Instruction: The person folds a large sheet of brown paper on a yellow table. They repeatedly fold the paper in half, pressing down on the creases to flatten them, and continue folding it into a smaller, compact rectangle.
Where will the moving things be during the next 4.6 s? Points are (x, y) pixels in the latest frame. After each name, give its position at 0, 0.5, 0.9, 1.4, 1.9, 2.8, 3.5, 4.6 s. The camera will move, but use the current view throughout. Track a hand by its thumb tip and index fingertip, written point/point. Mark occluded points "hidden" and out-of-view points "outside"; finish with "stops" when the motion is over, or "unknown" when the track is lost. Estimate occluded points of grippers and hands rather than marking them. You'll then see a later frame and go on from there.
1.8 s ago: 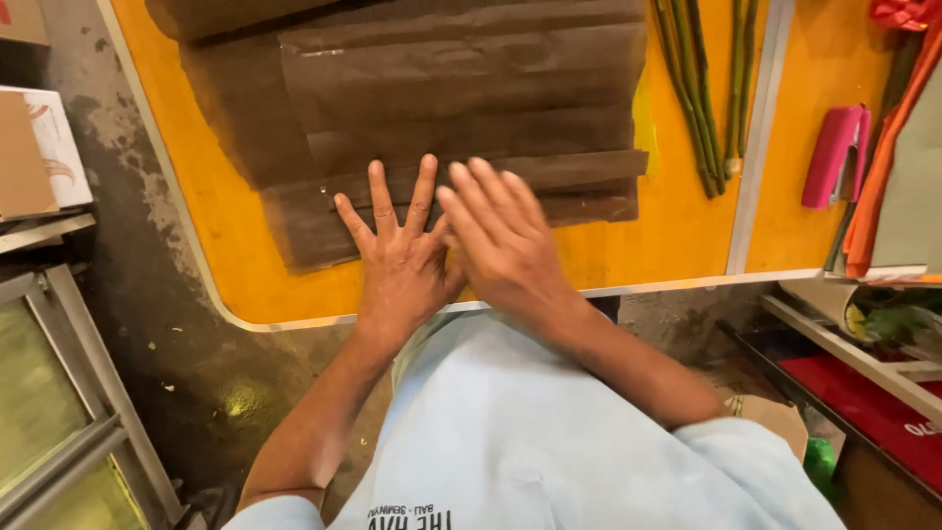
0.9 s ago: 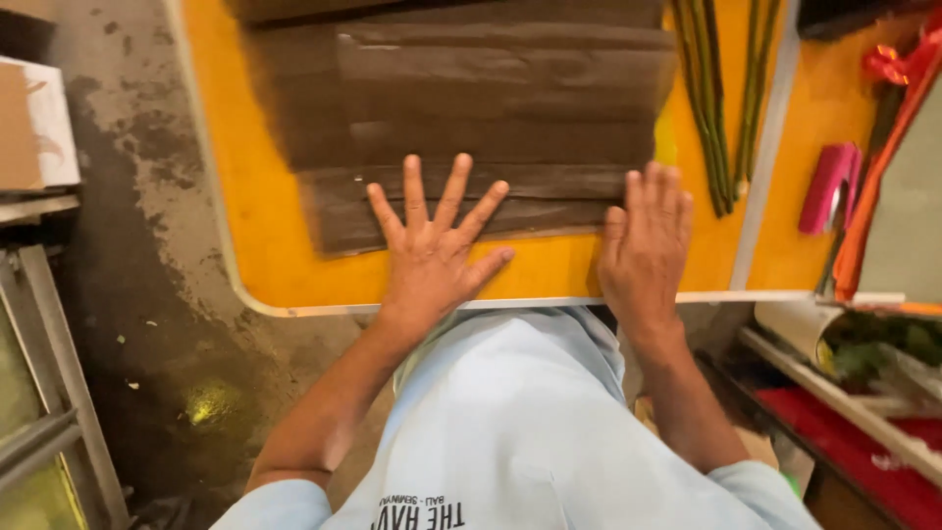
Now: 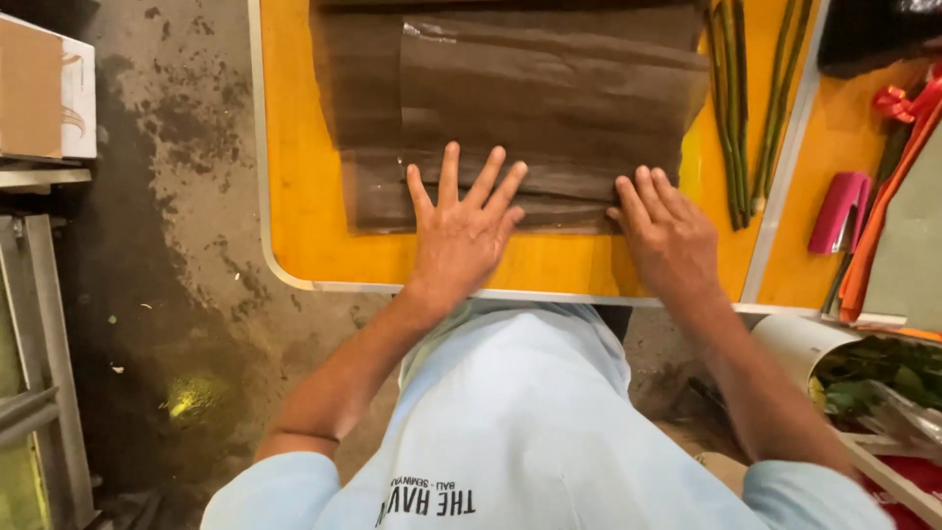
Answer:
pleated brown paper sheet: (545, 125) (547, 121) (549, 119) (548, 117) (554, 129) (543, 181) (530, 179) (504, 198)
left hand: (519, 213)/(525, 167) (499, 187)/(499, 159) (489, 188)/(497, 165) (474, 188)/(499, 160) (469, 154)/(465, 154) (482, 113)/(472, 123) (481, 115)/(465, 117) (415, 133)/(422, 160)
right hand: (611, 210)/(618, 181) (632, 188)/(633, 179) (611, 199)/(617, 177) (625, 198)/(615, 177) (662, 173)/(659, 177) (648, 143)/(672, 158) (573, 137)/(579, 122) (563, 156)/(561, 168)

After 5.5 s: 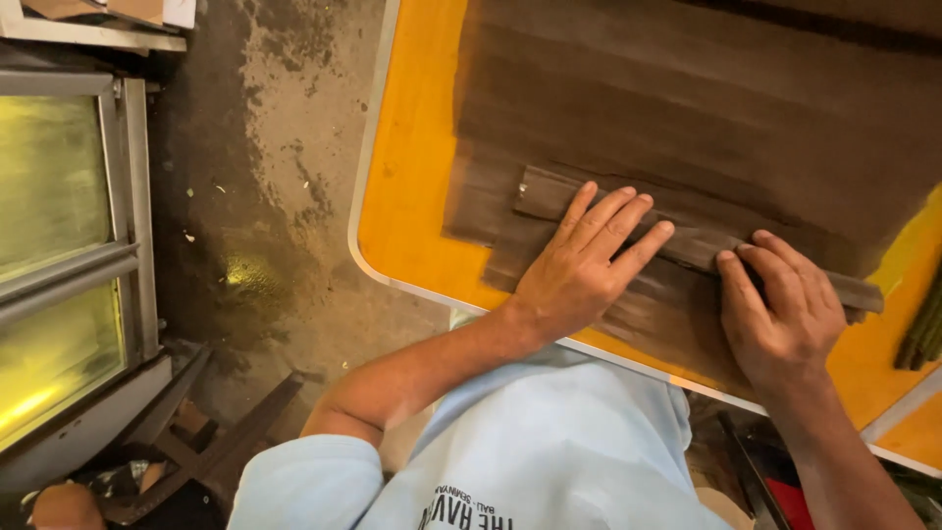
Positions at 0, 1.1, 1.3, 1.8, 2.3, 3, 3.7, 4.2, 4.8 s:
pleated brown paper sheet: (680, 272) (676, 268) (675, 268) (675, 262) (693, 258) (697, 262) (681, 266) stops
left hand: (621, 243)/(665, 227) (608, 232)/(661, 209) (623, 239)/(669, 211) (591, 236)/(665, 210) (603, 221)/(669, 218) (602, 224)/(666, 225) (626, 230)/(669, 223) (628, 232)/(671, 225) (660, 243)/(673, 224)
right hand: (731, 253)/(722, 260) (717, 260)/(708, 258) (722, 273)/(710, 258) (799, 297)/(786, 286) (817, 300)/(802, 295) (809, 297)/(805, 299) (794, 308)/(771, 283) (804, 311)/(781, 286) (827, 318)/(822, 275)

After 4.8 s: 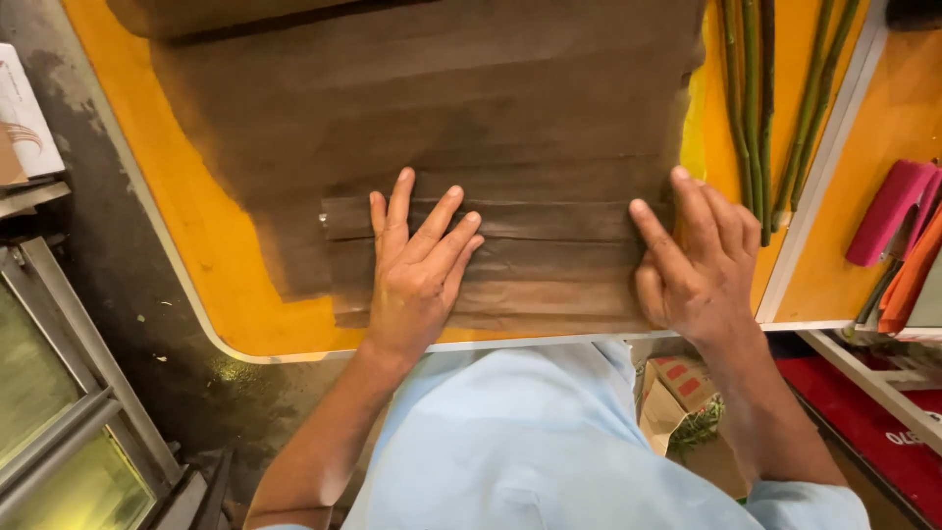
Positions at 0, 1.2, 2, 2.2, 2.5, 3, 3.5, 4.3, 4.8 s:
pleated brown paper sheet: (508, 250) (510, 254) (490, 258) (497, 259) (488, 261) (494, 248) (497, 242) (489, 373) (488, 236)
left hand: (477, 236)/(477, 215) (482, 244)/(478, 226) (477, 242)/(477, 220) (465, 238)/(462, 195) (408, 241)/(408, 194) (415, 222)/(409, 188) (407, 233)/(404, 220) (280, 462)/(280, 463) (404, 282)/(411, 274)
right hand: (655, 242)/(632, 205) (604, 246)/(630, 191) (498, 282)/(518, 218) (561, 267)/(584, 205) (586, 257)/(601, 203) (588, 233)/(599, 206) (582, 251)/(585, 210) (768, 315)/(731, 361) (575, 288)/(580, 285)

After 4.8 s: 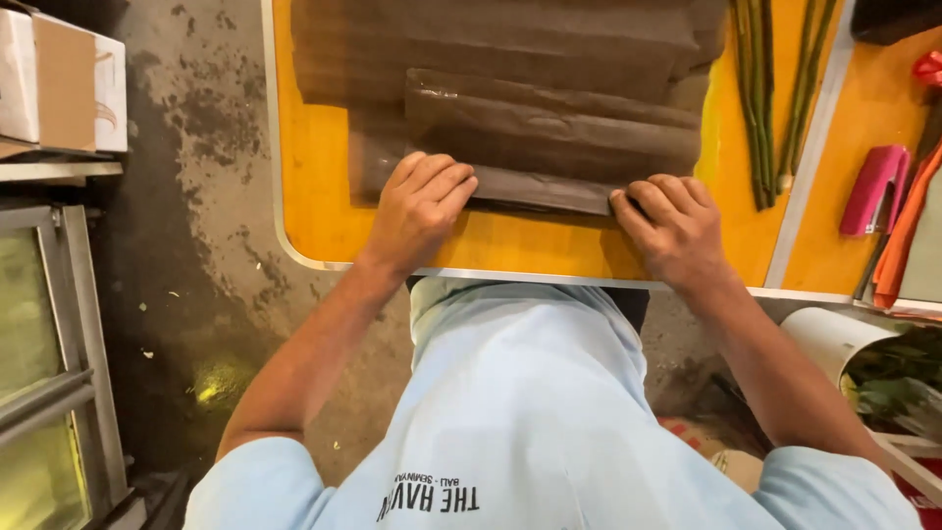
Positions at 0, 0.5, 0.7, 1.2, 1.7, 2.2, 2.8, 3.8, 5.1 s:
left hand: (469, 184)/(475, 180) (472, 182)/(473, 177) (468, 168)/(469, 157) (457, 138)/(452, 137) (453, 121)/(451, 119) (443, 129)/(441, 129) (448, 132)/(446, 128) stops
right hand: (616, 201)/(618, 202) (616, 202)/(620, 196) (626, 181)/(631, 178) (629, 168)/(635, 170) (628, 162)/(635, 165) (630, 161)/(638, 165) (637, 154)/(645, 151) (651, 141)/(668, 140) (656, 146)/(673, 148)

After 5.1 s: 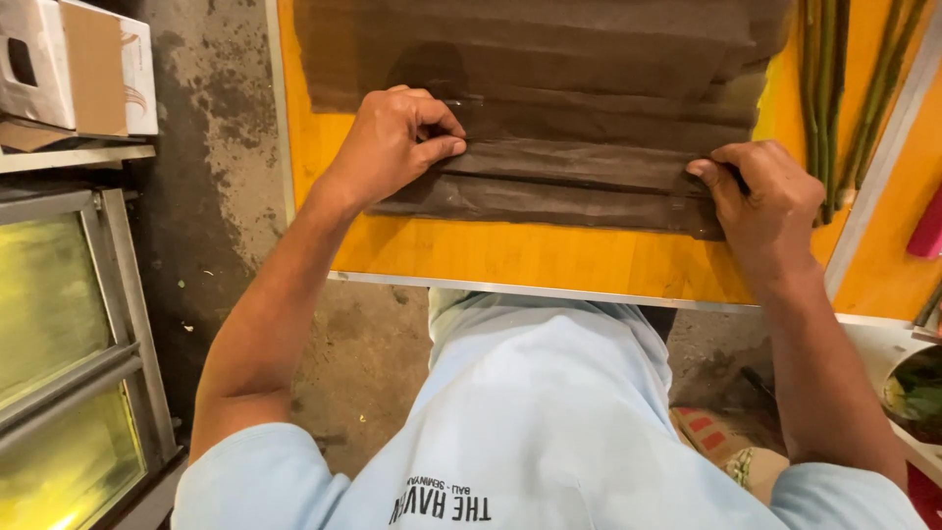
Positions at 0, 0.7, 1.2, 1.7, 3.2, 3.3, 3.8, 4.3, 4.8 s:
pleated brown paper sheet: (577, 155) (592, 153) (587, 156) (584, 146) (585, 150) (586, 150) (583, 156) (593, 226) (589, 184)
left hand: (465, 145)/(458, 143) (499, 154)/(520, 144) (573, 221)/(556, 150) (578, 225)/(579, 157) (562, 217)/(573, 163) (557, 208)/(570, 156) (528, 166)/(539, 152) (531, 193)/(500, 200) (508, 167)/(521, 160)
right hand: (695, 159)/(714, 163) (695, 156)/(713, 166) (692, 160)/(718, 166) (697, 175)/(666, 149) (624, 203)/(629, 165) (634, 202)/(638, 170) (657, 178)/(654, 164) (706, 221)/(673, 207) (681, 195)/(669, 161)

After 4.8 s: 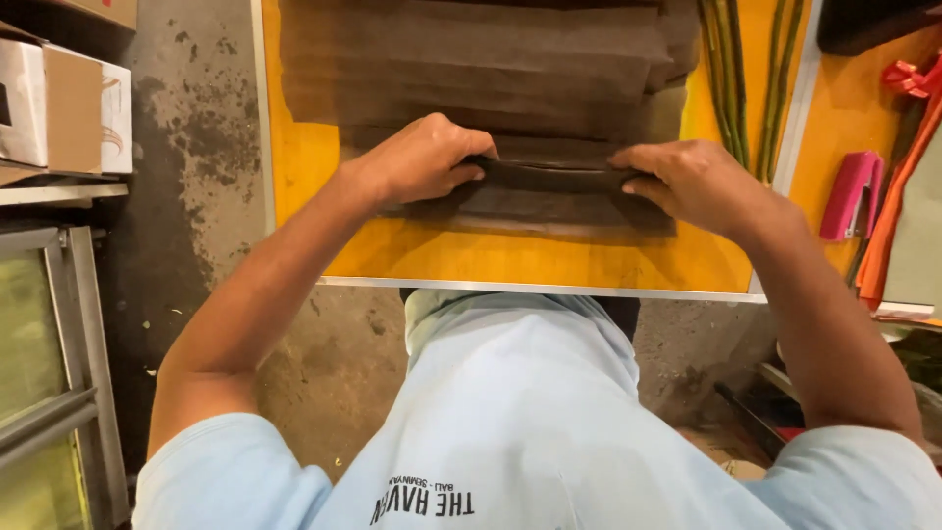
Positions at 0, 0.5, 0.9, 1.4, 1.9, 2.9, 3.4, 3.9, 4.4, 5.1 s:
pleated brown paper sheet: (548, 184) (547, 198) (547, 200) (560, 203) (561, 198) (571, 199) (566, 197) (549, 188) (550, 193) (538, 193)
left hand: (475, 172)/(486, 165) (481, 186)/(472, 195) (470, 198)/(476, 194) (552, 213)/(567, 189) (550, 206)/(566, 187) (543, 206)/(567, 189) (543, 207)/(568, 189) (544, 192)/(571, 182) (519, 185)/(536, 187) (493, 189)/(504, 173)
right hand: (628, 189)/(615, 161) (622, 220)/(616, 207) (627, 222)/(610, 210) (623, 226)/(605, 211) (643, 221)/(626, 211) (655, 214)/(662, 209) (643, 215)/(637, 208) (580, 204)/(574, 191) (574, 213)/(570, 201) (543, 218)/(534, 185)

